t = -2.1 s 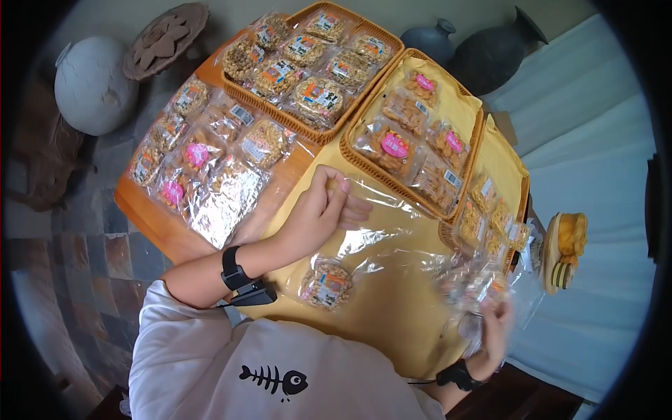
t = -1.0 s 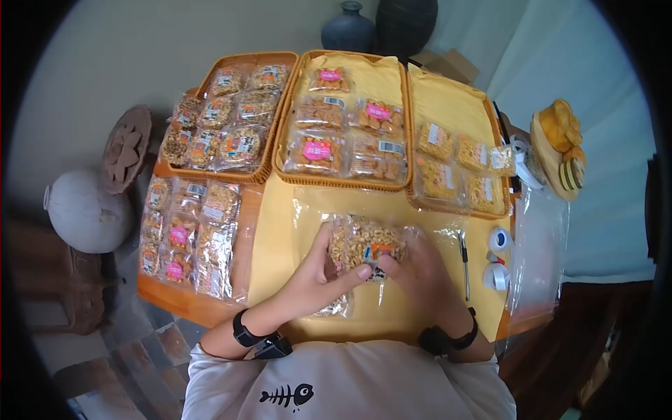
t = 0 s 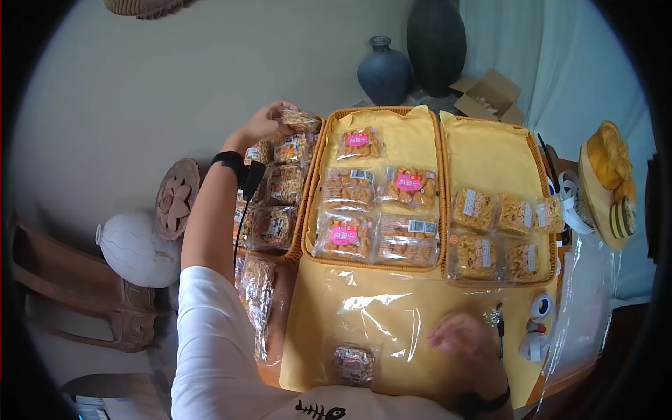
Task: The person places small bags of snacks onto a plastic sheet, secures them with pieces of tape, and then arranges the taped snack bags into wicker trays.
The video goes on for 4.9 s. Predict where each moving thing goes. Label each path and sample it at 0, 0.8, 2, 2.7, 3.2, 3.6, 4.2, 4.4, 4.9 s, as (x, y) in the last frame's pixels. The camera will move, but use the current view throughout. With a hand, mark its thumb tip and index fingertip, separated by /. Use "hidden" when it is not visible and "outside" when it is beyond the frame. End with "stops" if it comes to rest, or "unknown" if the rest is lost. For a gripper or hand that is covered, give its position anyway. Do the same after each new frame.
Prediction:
round nut cake packet: (354, 363) (354, 363) (354, 363) (373, 361) (371, 361) (449, 346) (433, 364) (371, 376) (248, 117)
clear plastic bag: (373, 328) (373, 328) (383, 337) (383, 335) (382, 336) (382, 337) (377, 333) stops
left hand: (291, 130)/(297, 108) (298, 252)/(305, 231) (336, 316)/(343, 317) (341, 318)/(344, 316) (340, 317)/(344, 316) (338, 318)/(340, 315) (345, 383)/(329, 349) (343, 400)/(346, 378) (238, 122)/(235, 111)
right hand: (438, 347)/(439, 335) (514, 331)/(512, 321) (390, 358)/(390, 352) (402, 358)/(404, 356) (397, 361)/(397, 353) (476, 353)/(479, 341) (455, 384)/(459, 377) (382, 391)/(373, 382) (461, 349)/(463, 336)

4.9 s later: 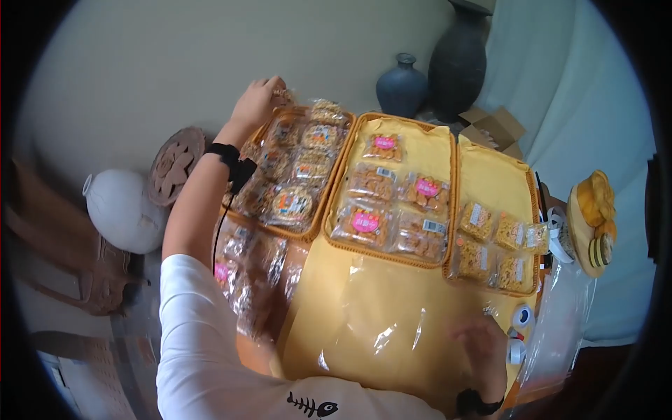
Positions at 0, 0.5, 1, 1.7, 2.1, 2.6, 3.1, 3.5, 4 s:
clear plastic bag: (383, 320) (383, 320) (383, 320) (557, 346) (559, 325) (558, 311) (552, 322) stops
clear bag filled with assorted snack packets: (244, 275) (244, 275) (244, 275) (244, 275) (244, 275) (244, 275) (227, 277) (226, 277) (339, 321)
left hand: (279, 99)/(279, 88) (287, 112)/(290, 98) (363, 322)/(370, 291) (359, 351)/(374, 324) (360, 344)/(373, 321) (286, 298)/(272, 267) (270, 294)/(264, 281) (260, 290)/(255, 286) (405, 334)/(400, 328)
right hand: (458, 338)/(463, 325) (498, 333)/(508, 320) (484, 324)/(511, 299) (588, 348)/(588, 346) (595, 304)/(607, 296) (556, 288)/(573, 274) (579, 296)/(597, 281) (575, 306)/(594, 285) (480, 337)/(484, 316)

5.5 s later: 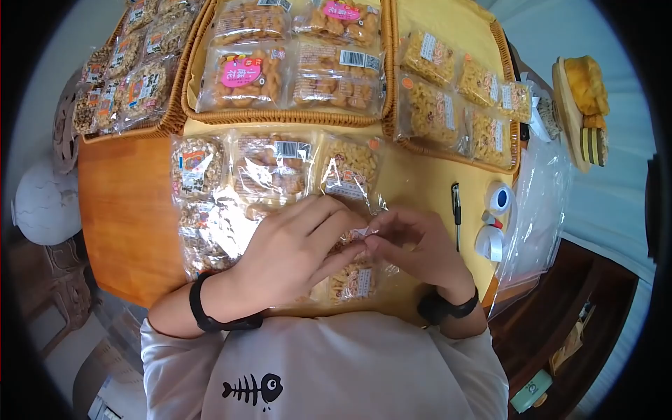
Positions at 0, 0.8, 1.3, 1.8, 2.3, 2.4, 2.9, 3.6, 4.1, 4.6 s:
small white sticker label: (359, 233) (361, 236) (352, 235) (341, 222) (357, 244) (361, 245) (554, 177) (516, 156) (514, 151) (532, 160)
left hand: (351, 247)/(356, 224) (346, 239)/(341, 232) (339, 234)/(330, 228) (334, 227)/(325, 220) (358, 252)/(344, 244) (356, 254)/(344, 245) (348, 241)/(337, 242) (350, 238)/(340, 239) (352, 239)/(342, 240) (332, 209)/(338, 201)
right hand: (369, 242)/(366, 235) (370, 247)/(368, 241) (368, 244)/(366, 239) (371, 245)/(375, 239) (368, 263)/(368, 258) (373, 263)/(372, 258) (556, 186)/(557, 179) (519, 157)/(517, 156) (511, 157)/(517, 156) (542, 163)/(545, 157)

